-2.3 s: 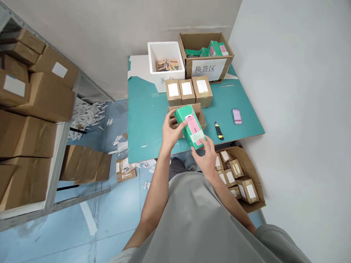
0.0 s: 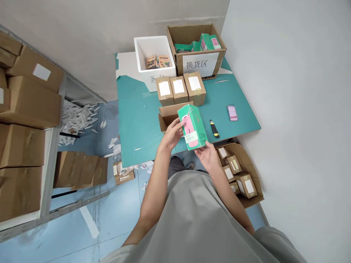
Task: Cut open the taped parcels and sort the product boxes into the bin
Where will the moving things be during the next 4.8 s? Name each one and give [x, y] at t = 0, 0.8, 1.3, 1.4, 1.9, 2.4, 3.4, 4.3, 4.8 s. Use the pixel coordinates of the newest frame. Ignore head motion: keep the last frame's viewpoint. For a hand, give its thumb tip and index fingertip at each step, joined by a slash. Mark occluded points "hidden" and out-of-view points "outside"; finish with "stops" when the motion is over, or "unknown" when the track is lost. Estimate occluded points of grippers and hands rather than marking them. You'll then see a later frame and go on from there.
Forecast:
green and pink product box: [192, 127] [190, 123] [185, 127] [179, 130] [156, 139] [139, 138] [137, 140] [150, 101] [189, 65]
left hand: [186, 121]/[184, 118] [160, 119]/[184, 120] [175, 136]/[187, 134] [178, 146]/[183, 141] [156, 156]/[151, 141] [126, 157]/[130, 142] [105, 136]/[116, 143] [136, 105]/[140, 106] [190, 66]/[186, 71]
right hand: [204, 140]/[202, 141] [202, 141]/[197, 140] [196, 143]/[193, 143] [191, 144]/[187, 144] [154, 146]/[143, 135] [131, 132]/[133, 124] [143, 131]/[145, 131] [138, 106]/[149, 100] [193, 62]/[194, 62]

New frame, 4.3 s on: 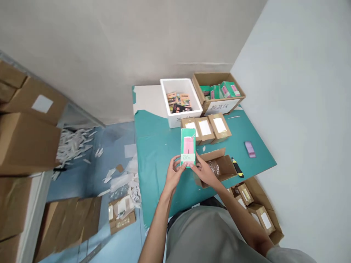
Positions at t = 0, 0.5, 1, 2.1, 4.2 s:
green and pink product box: [188, 147] [220, 112] [220, 86] [220, 90] [220, 90]
opened cardboard carton: [218, 168] [218, 168] [218, 168] [215, 167] [211, 164]
left hand: [187, 162]/[181, 156] [232, 119]/[223, 119] [231, 92]/[225, 92] unknown
right hand: [190, 164]/[191, 150] [237, 117]/[230, 112] [229, 91]/[227, 90] [228, 165]/[224, 160] [227, 168]/[225, 165]

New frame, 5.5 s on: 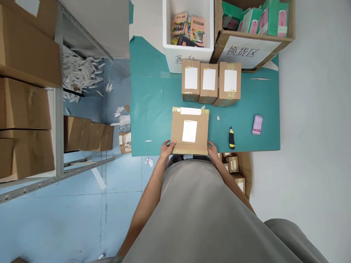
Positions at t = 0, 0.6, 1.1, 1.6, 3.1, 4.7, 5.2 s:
opened cardboard carton: [190, 131] [189, 128] [191, 130] [191, 127] [225, 160] [194, 203] [180, 208]
left hand: [176, 140]/[171, 140] [172, 140]/[178, 139] unknown
right hand: [205, 143]/[204, 142] [199, 143]/[201, 139] [207, 147]/[205, 141] [207, 145]/[205, 140] [236, 200]/[238, 190] outside outside

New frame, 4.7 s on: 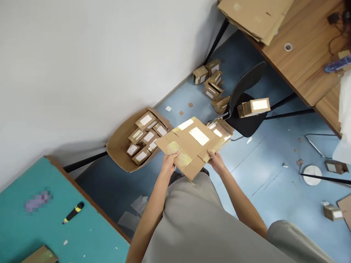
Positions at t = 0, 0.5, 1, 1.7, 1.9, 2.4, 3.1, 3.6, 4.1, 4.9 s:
opened cardboard carton: [190, 147] [203, 154] [216, 134] [216, 134] [216, 134] [216, 134] [216, 134] [216, 134] hidden hidden
left hand: [180, 151]/[177, 149] [201, 155]/[198, 152] [204, 162]/[201, 160] [158, 189]/[153, 182] [147, 200]/[141, 193] [132, 216]/[127, 207] [127, 190]/[128, 187] [120, 187]/[126, 185] [91, 236]/[105, 226] outside
right hand: [209, 147]/[209, 148] [218, 160]/[220, 158] [227, 152]/[227, 152] [175, 166]/[173, 165] [165, 174]/[164, 174] [147, 190]/[146, 189] [135, 178]/[132, 178] [131, 173]/[132, 172] [103, 204]/[104, 203] outside

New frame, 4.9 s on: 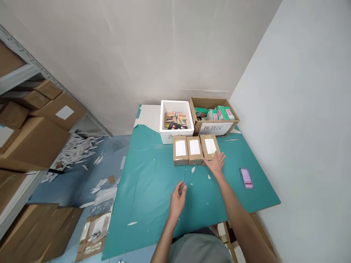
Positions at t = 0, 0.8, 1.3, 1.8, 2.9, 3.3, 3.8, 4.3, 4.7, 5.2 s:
larger taped cardboard parcel: [210, 148] [199, 176] [189, 201] [190, 202] [190, 192] [191, 197] [190, 193] [188, 203] [188, 200] [188, 203]
left hand: [187, 184]/[184, 182] [180, 195]/[178, 191] [173, 213]/[172, 198] [173, 222]/[172, 207] [173, 215]/[172, 213] [172, 204]/[172, 203] [176, 215]/[175, 206] [168, 208]/[170, 212] [173, 225]/[172, 222] [170, 209]/[168, 207]

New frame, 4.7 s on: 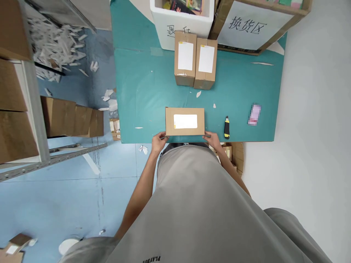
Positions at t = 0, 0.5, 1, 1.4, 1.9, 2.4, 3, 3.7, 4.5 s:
larger taped cardboard parcel: [185, 121] [184, 123] [199, 124] [193, 125] [170, 125] [160, 127] [187, 123] stops
small taped cardboard parcel: [206, 63] [206, 63] [206, 63] [206, 63] [206, 63] [206, 63] [206, 63] [206, 63] [227, 63]
small taped cardboard parcel: [185, 58] [185, 58] [185, 58] [185, 58] [185, 58] [185, 58] [185, 58] [185, 58] [207, 60]
left hand: [169, 135]/[169, 133] [166, 123]/[164, 122] [209, 139]/[211, 136] [182, 128]/[182, 123] [147, 124]/[147, 125] [143, 124]/[143, 124] [170, 122]/[168, 120] [168, 77]/[160, 74] [199, 79]/[195, 70]
right hand: [200, 135]/[200, 133] [201, 124]/[202, 125] [219, 124]/[217, 127] [213, 125]/[212, 126] [179, 131]/[176, 127] [151, 147]/[143, 136] [206, 126]/[204, 123] [204, 86]/[212, 84] [221, 77]/[228, 76]

